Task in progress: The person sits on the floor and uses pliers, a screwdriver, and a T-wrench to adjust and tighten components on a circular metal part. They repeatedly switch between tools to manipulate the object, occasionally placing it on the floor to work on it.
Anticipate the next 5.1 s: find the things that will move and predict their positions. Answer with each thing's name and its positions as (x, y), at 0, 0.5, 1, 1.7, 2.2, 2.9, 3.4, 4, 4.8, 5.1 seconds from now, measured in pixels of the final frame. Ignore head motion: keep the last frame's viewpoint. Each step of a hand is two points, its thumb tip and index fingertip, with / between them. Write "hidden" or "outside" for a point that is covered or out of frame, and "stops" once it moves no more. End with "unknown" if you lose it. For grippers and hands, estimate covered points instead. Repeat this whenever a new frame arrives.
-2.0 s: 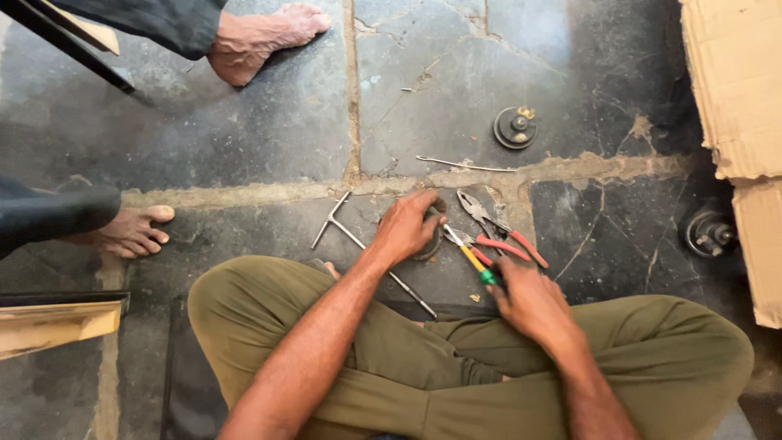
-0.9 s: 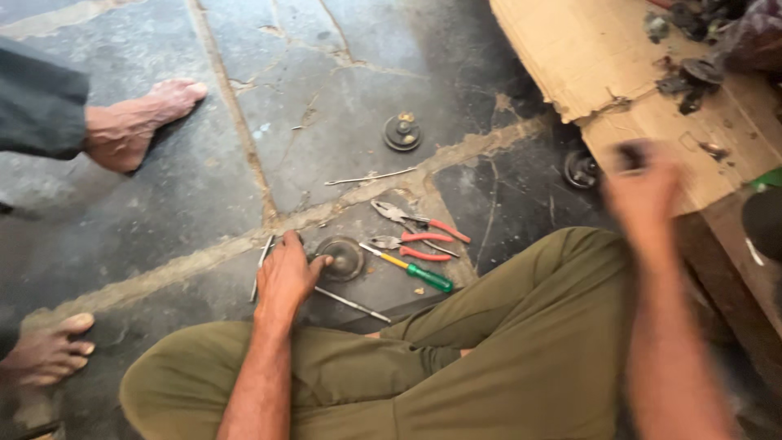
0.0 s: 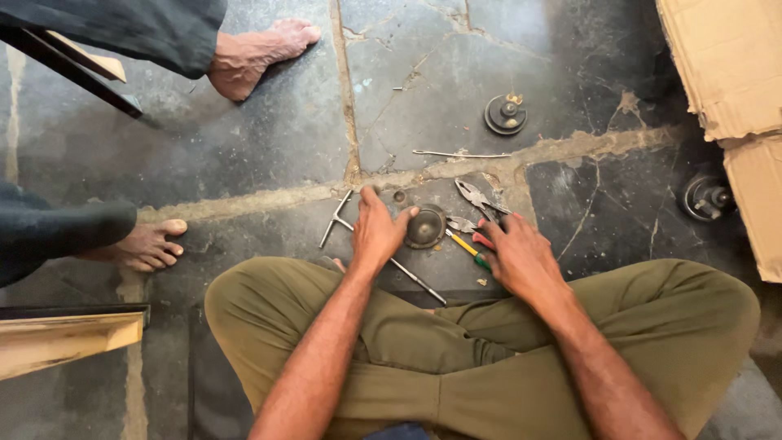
round metal horn disc with bracket: (424, 227) (413, 226) (419, 203) (391, 183) (396, 194) (396, 202) (402, 215) (376, 193) (384, 208) (388, 209)
pliers with two red handles: (474, 232) (467, 234) (473, 229) (442, 283) (432, 273) (432, 283) (458, 278) (434, 284) (499, 199) (473, 198)
left hand: (412, 210)/(371, 189) (415, 211)/(404, 211) (419, 198)/(421, 197) (354, 152)/(411, 142) (364, 158)/(425, 155) (371, 157)/(435, 162) (394, 160)/(447, 190) (345, 162)/(399, 151) (407, 202)/(385, 186) (404, 208)/(380, 186)
right hand: (483, 254)/(486, 225) (490, 255)/(487, 222) (485, 245)/(490, 227) (438, 312)/(417, 285) (435, 288)/(405, 282) (435, 298)/(413, 320) (449, 293)/(435, 299) (429, 307)/(405, 289) (491, 214)/(505, 196) (456, 241)/(468, 215)

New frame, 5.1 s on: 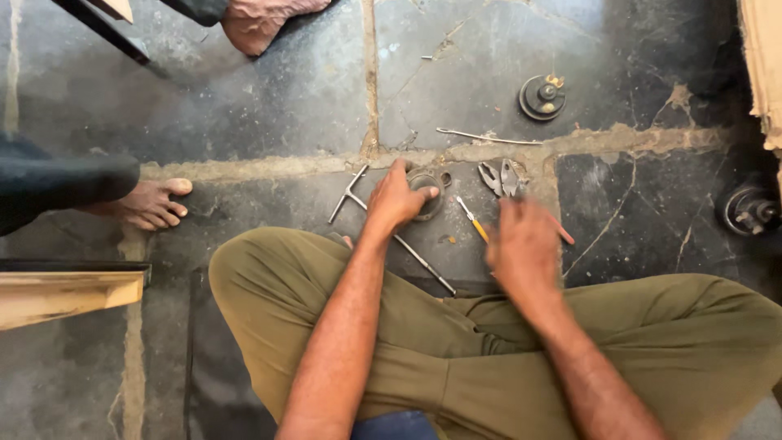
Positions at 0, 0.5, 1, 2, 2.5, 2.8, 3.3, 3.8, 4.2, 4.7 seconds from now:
round metal horn disc with bracket: (422, 194) (415, 183) (411, 183) (414, 187) (409, 181) (415, 187) (419, 189) stops
pliers with two red handles: (511, 191) (506, 206) stops
metal T-wrench: (397, 240) (411, 238) (498, 195) (531, 173) (503, 181) (490, 185) (474, 196) (473, 188) (473, 192) (482, 192)
left hand: (433, 192)/(409, 166) (418, 184)/(395, 163) (406, 175)/(392, 154) (405, 173)/(396, 156) (403, 172)/(394, 157) (408, 172)/(388, 163) (420, 180)/(404, 160) stops
right hand: (486, 234)/(503, 208) (444, 269)/(441, 254) (540, 263)/(539, 233) (526, 265)/(541, 230) (504, 271)/(499, 226) (507, 260)/(512, 247) (500, 264)/(505, 232) (490, 257)/(497, 227) (492, 271)/(497, 243) (497, 265)/(505, 227)

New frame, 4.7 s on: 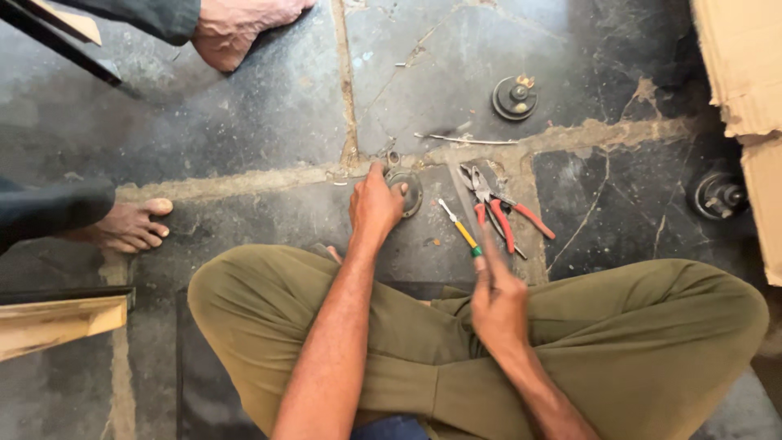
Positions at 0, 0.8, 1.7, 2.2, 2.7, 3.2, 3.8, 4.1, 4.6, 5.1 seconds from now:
round metal horn disc with bracket: (403, 193) (406, 189) (397, 185) (397, 181) (394, 191) (403, 191) (398, 198) (412, 181) (432, 191) (432, 194)
pliers with two red handles: (486, 203) (486, 203) (486, 203) (486, 203) (486, 203) (486, 203) (483, 208) (497, 204) (445, 270) (442, 273)
metal T-wrench: (462, 189) (472, 184) (471, 180) (544, 153) (527, 147) (514, 143) (489, 178) stops
left hand: (403, 183)/(383, 166) (411, 193)/(401, 159) (405, 184)/(374, 169) (403, 179)/(375, 180) (400, 181)/(372, 183) (412, 192)/(394, 172) (413, 200)/(380, 176) (391, 153)/(416, 155) (409, 148)/(453, 151) (409, 153)/(448, 157)
right hand: (480, 261)/(486, 223) (488, 255)/(489, 232) (487, 254)/(494, 220) (521, 265)/(540, 229) (509, 262)/(518, 233) (530, 203)/(535, 175) (477, 226)/(495, 212) (499, 204)/(488, 208) (450, 297)/(428, 271) (451, 285)/(417, 279)

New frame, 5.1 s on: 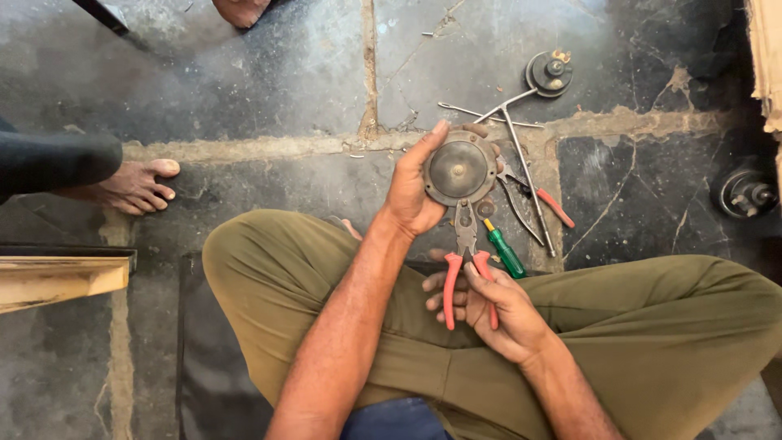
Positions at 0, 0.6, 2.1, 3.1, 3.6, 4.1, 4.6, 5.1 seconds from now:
round metal horn disc with bracket: (459, 169) (458, 173) (468, 175) (469, 185) (472, 193) (481, 208) (464, 177) (480, 177)
pliers with two red handles: (467, 249) (466, 253) (470, 257) (476, 269) (469, 282) (470, 297) (546, 234) (560, 199)
left hand: (440, 123)/(479, 130) (437, 122)/(481, 135) (446, 133)/(480, 139) (448, 134)/(490, 145) (455, 123)/(499, 154) (495, 141)/(480, 196) (452, 144)/(478, 147) (435, 127)/(502, 154)
right hand: (473, 263)/(436, 256) (472, 260)/(447, 284) (474, 265)/(430, 276) (482, 286)/(454, 305) (458, 301)/(447, 318) (468, 319)/(458, 324) (547, 247)/(508, 243) (550, 208)/(532, 193)

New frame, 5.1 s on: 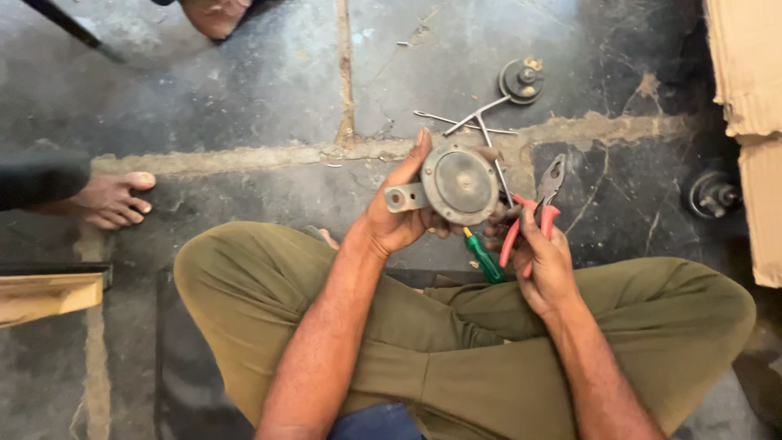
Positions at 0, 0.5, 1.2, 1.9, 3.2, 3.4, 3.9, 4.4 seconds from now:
round metal horn disc with bracket: (462, 185) (500, 216) (484, 219) (443, 179) (447, 181) (448, 181) (445, 184) (458, 197)
pliers with two red handles: (540, 204) (559, 204) (554, 211) (450, 273) (452, 268) (452, 268) (452, 269) (451, 289)
left hand: (416, 136)/(483, 161) (446, 156)/(503, 199) (468, 164)/(513, 179) (400, 128)/(449, 138) (397, 131)/(447, 146) (397, 129)/(448, 146) (396, 131)/(446, 143) (428, 127)/(480, 163)
right hand: (532, 212)/(514, 198) (519, 216)/(516, 197) (507, 219)/(513, 196) (449, 310)/(422, 275) (456, 286)/(427, 305) (454, 280)/(419, 294) (459, 276)/(430, 301) (447, 302)/(432, 330)

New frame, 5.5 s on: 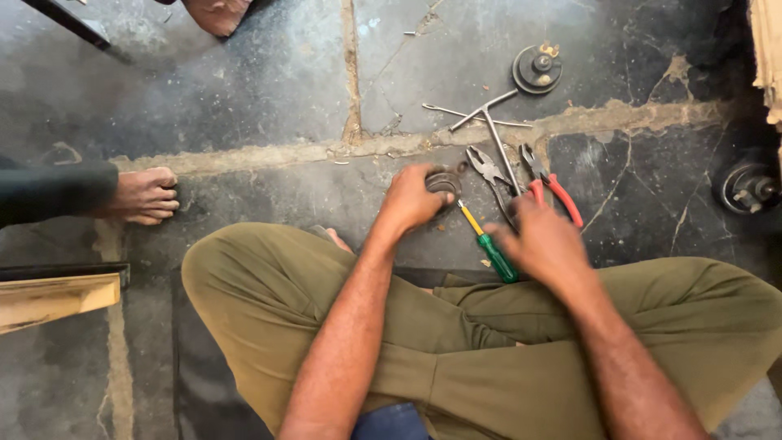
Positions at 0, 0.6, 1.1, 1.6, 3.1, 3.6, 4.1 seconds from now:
round metal horn disc with bracket: (440, 191) (434, 185) (447, 205) (445, 205) (448, 208) (440, 201) (437, 196)
green and yellow screwdriver: (484, 240) (515, 215) (518, 221) (501, 249) (484, 222) (514, 207) (514, 169)
left hand: (449, 197)/(440, 170) (441, 183)/(434, 152) (463, 226)/(458, 191) (464, 218)/(455, 181) (461, 219)/(455, 195) (458, 203)/(440, 185) (451, 196)/(435, 183)
right hand: (488, 230)/(517, 215) (508, 224)/(513, 206) (512, 231)/(515, 208) (505, 260)/(506, 237) (502, 245)/(491, 225) (595, 183)/(592, 176) (582, 169)/(552, 175)

